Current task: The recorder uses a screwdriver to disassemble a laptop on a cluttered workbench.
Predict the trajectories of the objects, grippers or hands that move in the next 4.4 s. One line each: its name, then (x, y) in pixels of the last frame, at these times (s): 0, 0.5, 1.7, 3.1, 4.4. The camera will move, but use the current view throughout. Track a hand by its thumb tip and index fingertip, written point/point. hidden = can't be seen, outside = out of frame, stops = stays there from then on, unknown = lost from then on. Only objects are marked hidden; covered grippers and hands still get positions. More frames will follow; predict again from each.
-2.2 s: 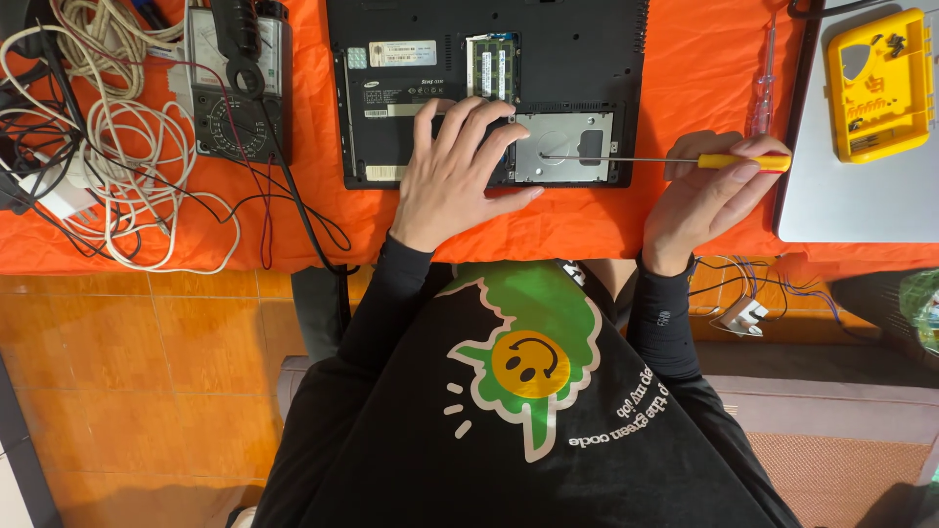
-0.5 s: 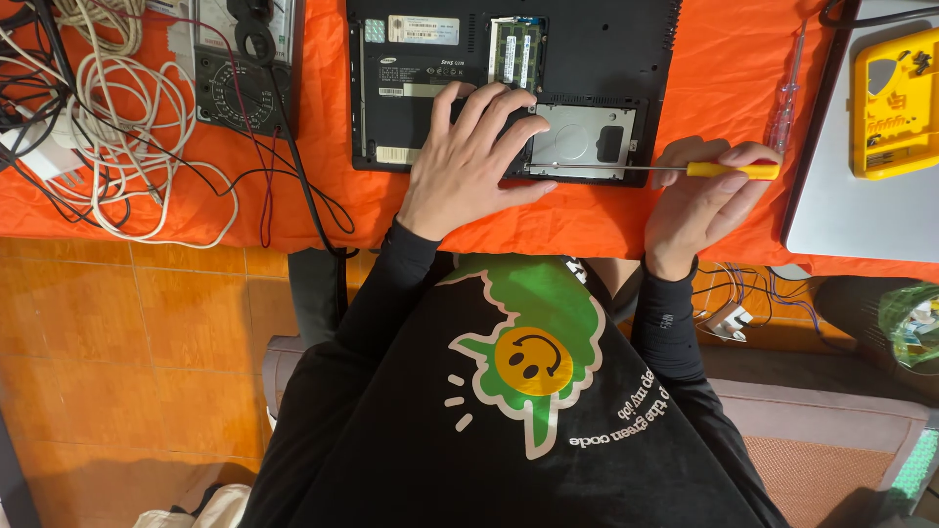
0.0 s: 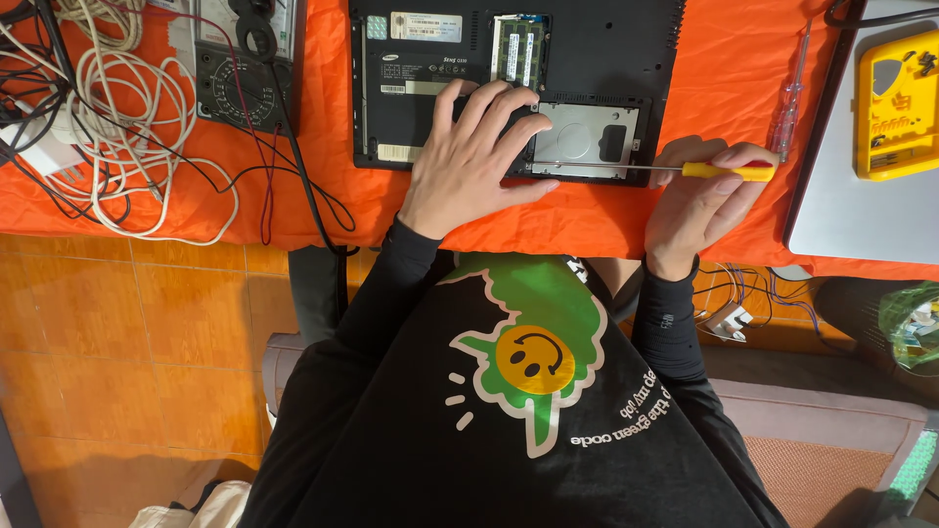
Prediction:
yellow and red handled screwdriver: (693, 170) (691, 172) (695, 173) (610, 113) (589, 120)
left hand: (553, 185)/(536, 120) (554, 184)/(537, 121) (529, 186)/(517, 165) (536, 187)/(494, 123) (538, 186)/(497, 119)
right hand: (735, 175)/(719, 168) (734, 179)/(719, 169) (740, 177)/(723, 167) (632, 101)/(642, 89) (591, 107)/(611, 96)

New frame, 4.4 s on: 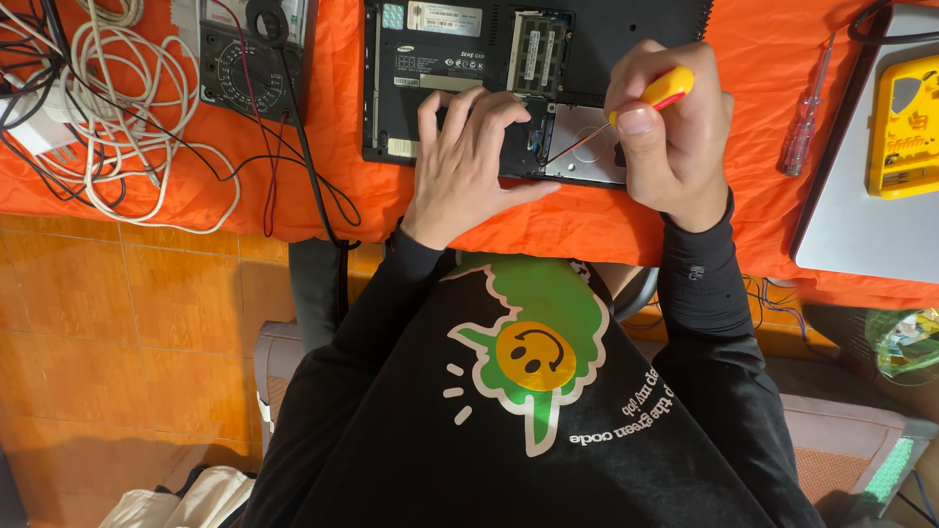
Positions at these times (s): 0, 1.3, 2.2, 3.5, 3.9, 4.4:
yellow and red handled screwdriver: (618, 117) (627, 148) (599, 157) (599, 151) (629, 124) (630, 138)
left hand: (553, 183)/(517, 112) (551, 182)/(516, 111) (562, 180)/(519, 102) (563, 159)/(525, 87) (564, 157)/(526, 77) (565, 153)/(530, 79)
right hand: (623, 104)/(641, 94) (601, 157)/(621, 131) (579, 162)/(598, 134) (592, 167)/(594, 159) (635, 126)/(647, 96) (627, 134)/(649, 105)

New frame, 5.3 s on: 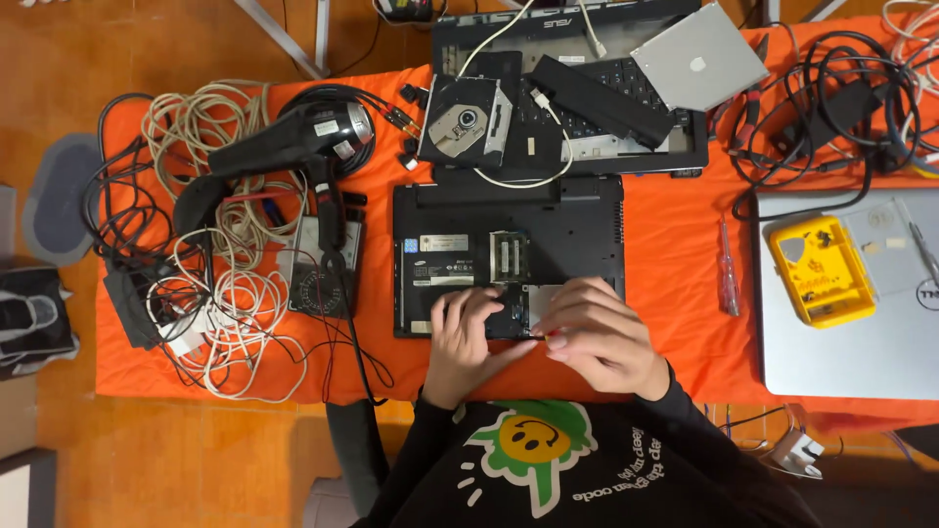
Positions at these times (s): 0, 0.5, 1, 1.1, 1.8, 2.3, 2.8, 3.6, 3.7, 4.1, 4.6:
yellow and red handled screwdriver: (550, 337) (543, 360) (549, 354) (549, 358) (550, 360) (552, 343) (555, 340) (552, 347) (551, 347) (551, 348) (551, 339)
left hand: (531, 339)/(494, 303) (534, 346)/(497, 305) (538, 349)/(503, 310) (538, 351)/(503, 311) (537, 353)/(504, 316) (535, 354)/(502, 315) (540, 355)/(505, 313) (541, 341)/(507, 301) stops
right hand: (545, 353)/(553, 340) (541, 366)/(547, 353) (552, 358)/(547, 345) (551, 355)/(548, 341) (537, 363)/(543, 348) (549, 350)/(553, 330) (548, 340)/(549, 321) (543, 345)/(548, 323) (550, 344)/(545, 323) (552, 343)/(550, 324) (549, 336)/(550, 316)

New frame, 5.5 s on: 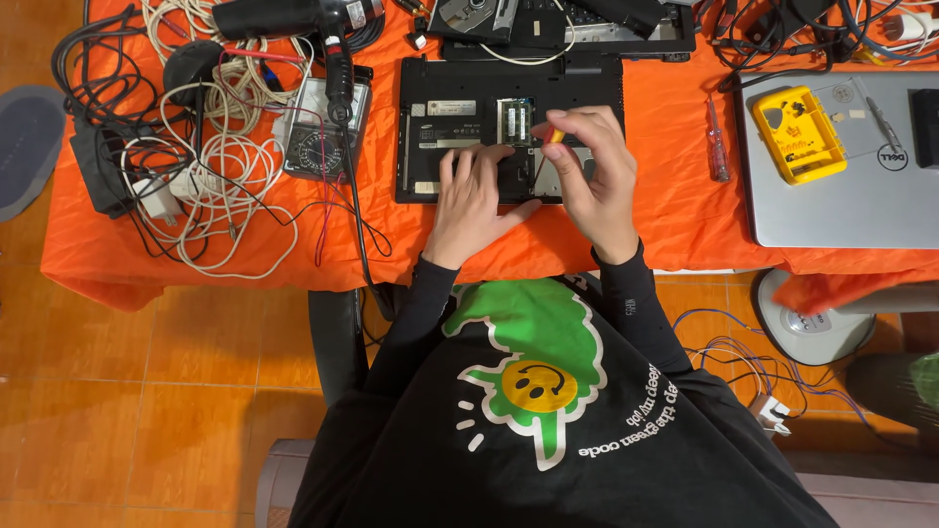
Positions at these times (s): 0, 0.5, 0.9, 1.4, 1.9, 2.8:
yellow and red handled screwdriver: (555, 139) (554, 136) (553, 143) (559, 145) (774, 119) (704, 116)
left hand: (536, 204)/(504, 150) (534, 204)/(504, 150) (535, 205)/(504, 150) (536, 205)/(503, 151) (533, 203)/(519, 172) (532, 202)/(508, 166)
right hand: (543, 143)/(551, 114) (539, 144)/(553, 115) (540, 151)/(554, 123) (555, 151)/(566, 126) (824, 135)/(826, 115) (725, 117)/(734, 113)

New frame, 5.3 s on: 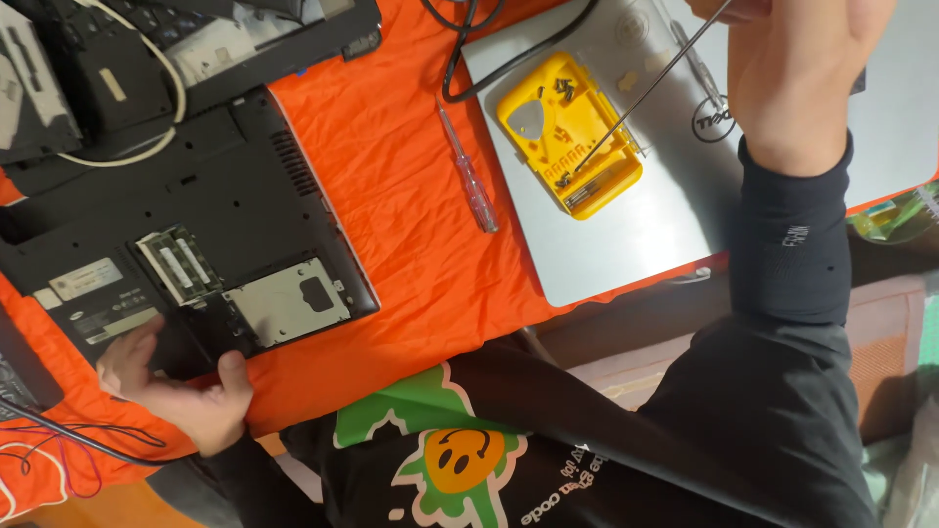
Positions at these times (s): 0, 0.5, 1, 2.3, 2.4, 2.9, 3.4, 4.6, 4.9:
yellow and red handled screwdriver: hidden (639, 40) (642, 24) outside outside outside outside (285, 134) (276, 141)
left hand: (231, 341)/(145, 333) (204, 346)/(125, 333) (211, 355)/(130, 347) (224, 355)/(140, 354) (225, 354)/(139, 351) (228, 355)/(143, 355) (262, 371)/(179, 373) (191, 379)/(113, 380) (205, 368)/(120, 370)

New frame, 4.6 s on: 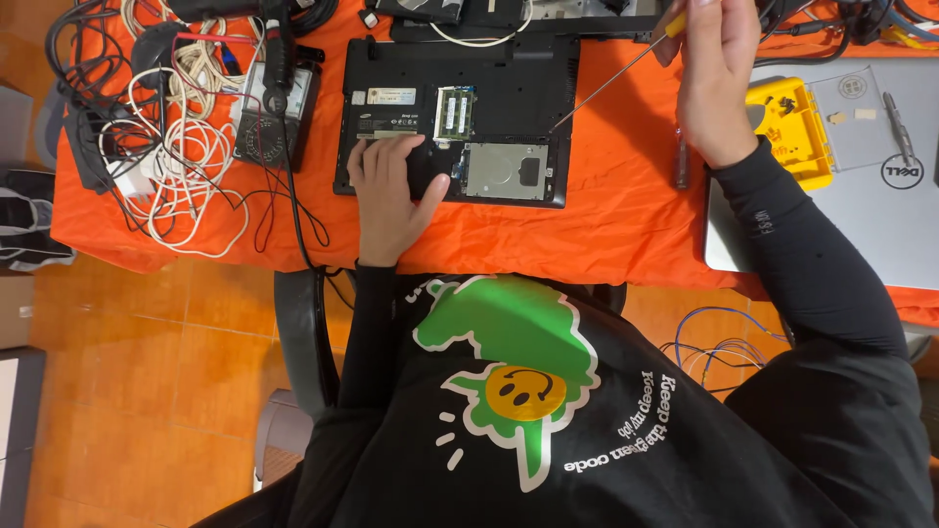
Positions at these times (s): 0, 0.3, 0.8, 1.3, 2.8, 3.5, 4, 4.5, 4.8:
yellow and red handled screwdriver: (669, 32) (660, 35) (653, 38) (651, 34) (562, 39) (532, 36) (549, 43) (548, 32) (551, 33)
left hand: (442, 176)/(417, 140) (449, 179)/(420, 140) (451, 179)/(422, 137) (451, 176)/(421, 136) (450, 174)/(419, 135) (429, 164)/(398, 130) (358, 172)/(334, 155) (350, 170)/(333, 157) (348, 167)/(333, 156)
right hand: (702, 0)/(684, 26) (691, 1)/(672, 31) (679, 10)/(657, 45) (678, 10)/(656, 40) (541, 51)/(548, 3) (534, 37)/(518, 2) (556, 36)/outside (550, 27)/outside (538, 28)/outside

